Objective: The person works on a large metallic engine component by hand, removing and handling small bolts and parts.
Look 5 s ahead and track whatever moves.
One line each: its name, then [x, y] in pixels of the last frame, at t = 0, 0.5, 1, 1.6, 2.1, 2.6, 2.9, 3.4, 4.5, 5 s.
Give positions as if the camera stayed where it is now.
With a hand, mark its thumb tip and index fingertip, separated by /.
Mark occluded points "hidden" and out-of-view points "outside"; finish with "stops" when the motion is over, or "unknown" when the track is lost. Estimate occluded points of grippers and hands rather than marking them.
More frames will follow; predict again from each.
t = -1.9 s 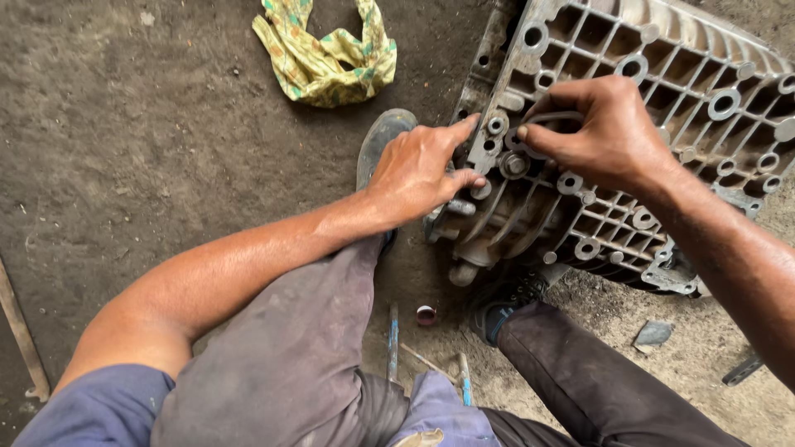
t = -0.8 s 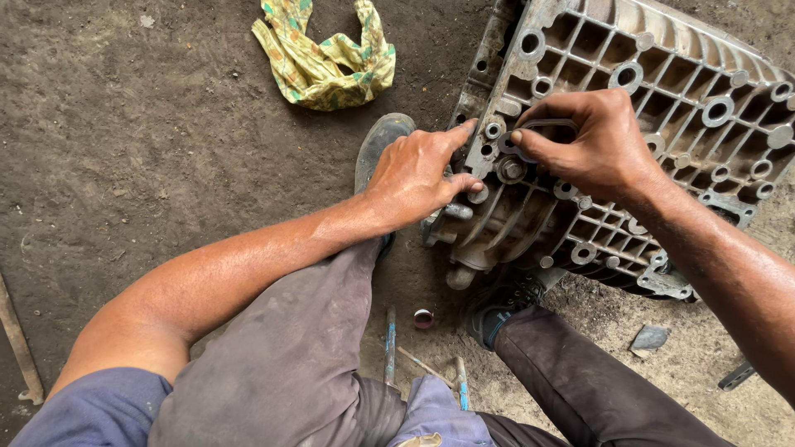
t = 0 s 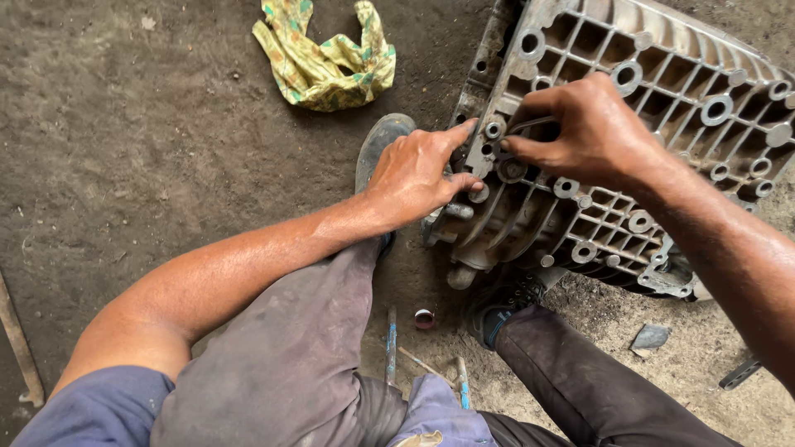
small silver metal loop bracket with bolt holes: [523, 129] [516, 142] [523, 162] [499, 153] [470, 164] [453, 162] [449, 153] [440, 152] hidden hidden
left hand: [482, 188]/[473, 117] [479, 185]/[478, 120] [474, 183]/[474, 119] [462, 182]/[450, 127] [427, 153]/[422, 155] [450, 141]/[444, 151] [449, 126]/[440, 136] [442, 127]/[431, 137] [451, 105]/[440, 111] [438, 106]/[435, 102]
right hand: [518, 142]/[517, 133] [510, 157]/[508, 148] [510, 155]/[514, 148] [488, 134]/[491, 141] [480, 145]/[474, 153] [470, 155]/[445, 175] [463, 143]/[435, 163] [454, 148]/[424, 163] [419, 139]/[401, 129] [422, 148]/[397, 142]

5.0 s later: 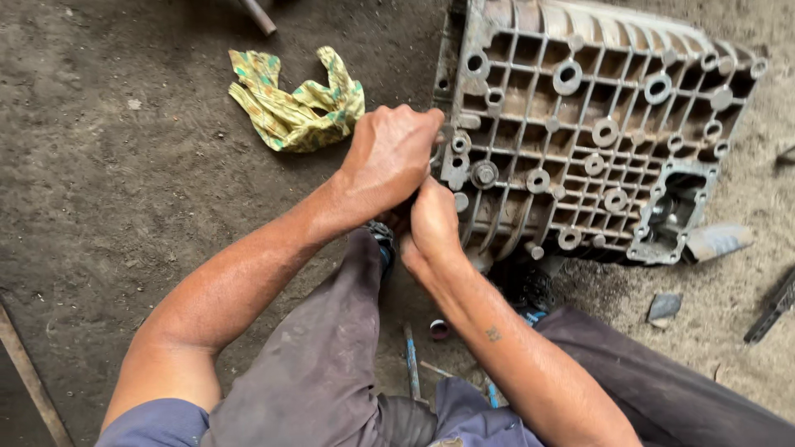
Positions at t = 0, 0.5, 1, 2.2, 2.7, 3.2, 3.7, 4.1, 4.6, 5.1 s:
small silver metal loop bracket with bolt holes: hidden hidden [472, 242] [507, 233] [491, 188] [481, 179] [481, 159] [482, 140] [508, 151] [498, 139]
left hand: [425, 136]/[423, 133] [442, 172]/[428, 169] [465, 203]/[432, 178] [479, 194]/[501, 199] [478, 182]/[486, 191] [483, 185]/[477, 208] [489, 183]/[482, 193] [493, 160]/[492, 168] [516, 155]/[496, 178] [501, 140]/[498, 176]
right hand: [418, 173]/[396, 174] [423, 188]/[400, 195] [480, 243]/[463, 239] [539, 257]/[528, 253] [494, 206]/[474, 213] [485, 195]/[461, 203] [656, 267]/[619, 289] outside/[761, 288] outside outside

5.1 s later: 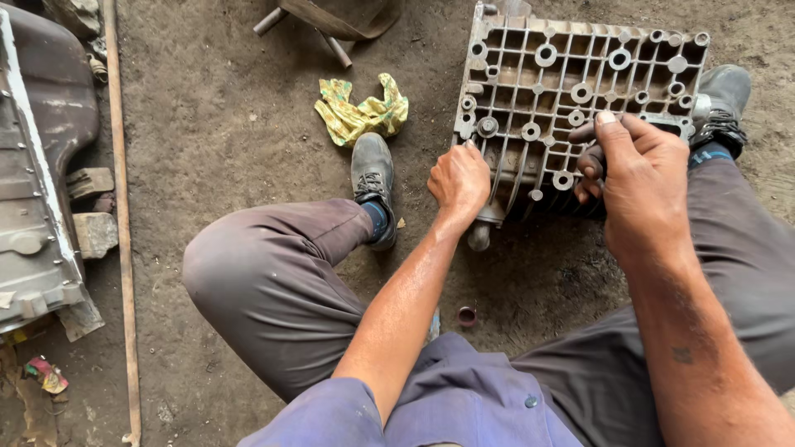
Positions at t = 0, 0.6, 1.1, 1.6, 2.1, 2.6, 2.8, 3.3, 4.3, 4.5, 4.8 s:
left hand: [471, 144]/[473, 171] [462, 146]/[467, 162] [460, 124]/[443, 161] [466, 114]/[457, 107] [456, 116]/[432, 96] [455, 118]/[433, 98] [463, 115]/[442, 91] [450, 121]/[424, 101] [454, 127]/[449, 108] [463, 126]/[455, 111] [455, 116]/[449, 102]
right hand: [601, 113]/[575, 136] [488, 200]/[481, 158] [493, 161]/[488, 134] [501, 142]/[500, 125] [481, 128]/[505, 99] [486, 114]/[509, 95] [487, 109]/[505, 88] [502, 111]/[516, 90] [497, 134]/[507, 137] [487, 138]/[498, 139] [499, 126]/[515, 126]

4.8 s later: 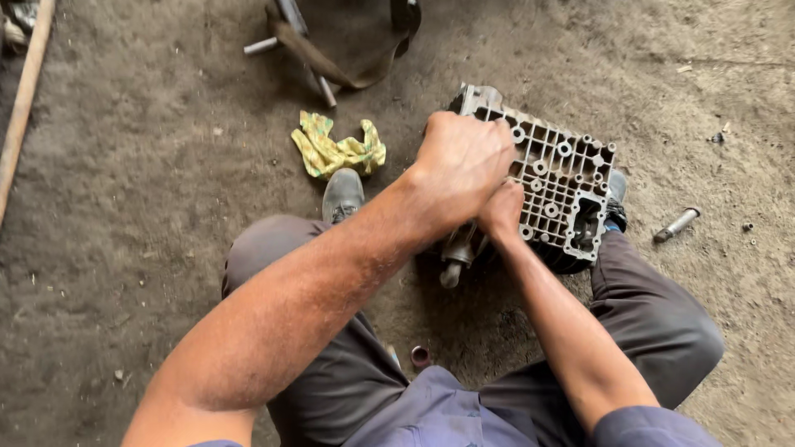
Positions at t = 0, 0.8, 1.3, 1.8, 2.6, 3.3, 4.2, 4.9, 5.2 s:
left hand: [486, 168]/[483, 156] [497, 176]/[491, 158] [494, 185]/[477, 158] [505, 179]/[483, 151] [509, 171]/[488, 142] [503, 179]/[483, 154] [494, 182]/[479, 160] [490, 185]/[475, 155] [479, 188]/[467, 154]
right hand: [469, 186]/[479, 190] [458, 183]/[465, 178] [458, 185]/[465, 180] [460, 187]/[466, 181] [459, 183]/[464, 177] [460, 181]/[465, 175] [458, 181]/[462, 173] [450, 199]/[458, 186] [455, 196]/[462, 194]

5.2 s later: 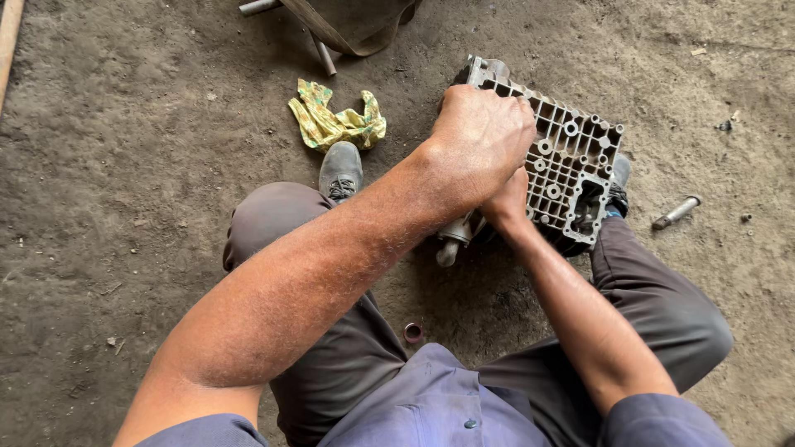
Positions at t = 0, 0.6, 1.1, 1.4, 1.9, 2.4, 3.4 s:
left hand: [500, 158]/[489, 122] [513, 168]/[505, 128] [513, 159]/[508, 129] [504, 162]/[502, 129] [492, 150]/[491, 122] [504, 169]/[511, 98] [499, 173]/[504, 107]
right hand: [469, 170]/[477, 167] [482, 175]/[491, 177] [480, 184]/[486, 187] [479, 175]/[484, 182] [465, 166]/[473, 175] [478, 159]/[480, 152] [474, 136]/[477, 131]

